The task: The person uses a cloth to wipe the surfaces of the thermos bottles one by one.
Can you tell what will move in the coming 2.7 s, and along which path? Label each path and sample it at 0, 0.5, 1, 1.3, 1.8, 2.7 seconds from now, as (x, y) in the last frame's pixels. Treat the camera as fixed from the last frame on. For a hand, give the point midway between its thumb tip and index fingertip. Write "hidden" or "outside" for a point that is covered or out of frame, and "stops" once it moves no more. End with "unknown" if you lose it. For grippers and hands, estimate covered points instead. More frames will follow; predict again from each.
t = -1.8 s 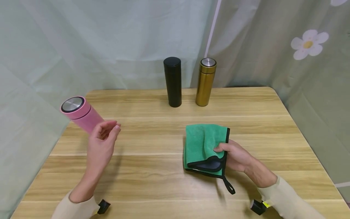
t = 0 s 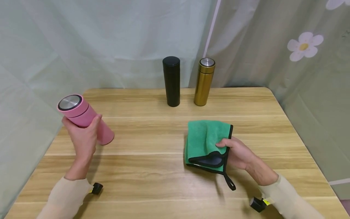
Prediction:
pink thermos bottle: (88, 120) (91, 120) (105, 119) (118, 117) (143, 116) (178, 121)
green cloth with black trim: (208, 145) (219, 137) (227, 133) (230, 132) (233, 131) (235, 127)
left hand: (78, 112) (81, 112) (98, 110) (114, 108) (139, 107) (175, 113)
right hand: (209, 145) (220, 134) (230, 124) stops

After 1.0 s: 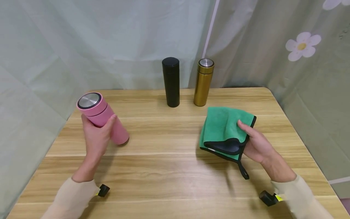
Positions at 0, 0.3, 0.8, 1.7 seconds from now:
pink thermos bottle: (105, 119) (118, 117) (143, 116) (177, 121)
green cloth with black trim: (226, 133) (229, 132) (232, 130) (234, 127)
left hand: (98, 111) (114, 108) (139, 107) (174, 113)

